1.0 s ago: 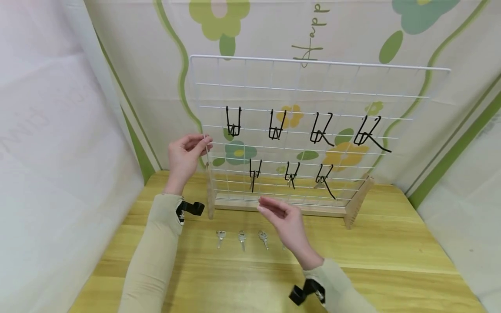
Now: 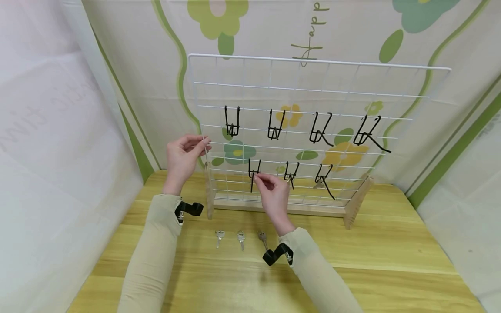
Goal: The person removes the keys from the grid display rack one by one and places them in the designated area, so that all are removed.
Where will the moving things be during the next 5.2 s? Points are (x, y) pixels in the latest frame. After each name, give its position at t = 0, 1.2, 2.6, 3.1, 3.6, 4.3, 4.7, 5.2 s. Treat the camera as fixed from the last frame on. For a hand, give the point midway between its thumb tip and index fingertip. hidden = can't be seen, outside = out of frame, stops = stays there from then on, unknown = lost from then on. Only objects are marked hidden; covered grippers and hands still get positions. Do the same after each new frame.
metal key on small ring: (252, 179) (255, 207) (301, 237) stops
right hand: (254, 177) (262, 201) (302, 232) (300, 233) (300, 234) (301, 217) (298, 194) (294, 181)

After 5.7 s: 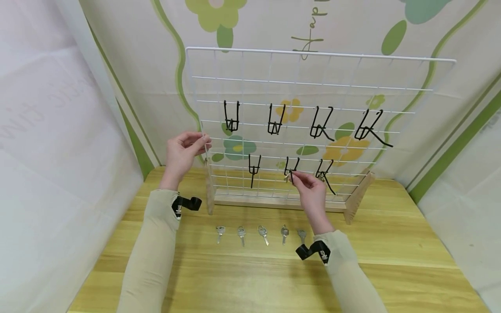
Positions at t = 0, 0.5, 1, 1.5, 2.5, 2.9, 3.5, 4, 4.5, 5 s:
metal key on small ring: (288, 178) (290, 178) (290, 182) (292, 192) (311, 215) (320, 227) (319, 235) stops
right hand: (293, 175) (294, 175) (295, 180) (298, 187) (316, 208) (324, 221) (323, 229) (322, 231) (323, 230) (334, 211)

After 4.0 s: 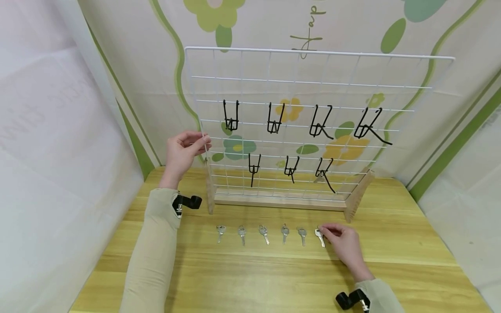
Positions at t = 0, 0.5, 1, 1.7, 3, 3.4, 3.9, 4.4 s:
metal key on small ring: (319, 178) (319, 178) (319, 178) (319, 178) (318, 179) (319, 179) (321, 182) (323, 190)
right hand: (323, 229) (324, 229) (334, 210) (333, 183) (323, 176) (326, 175) (328, 177) (332, 185)

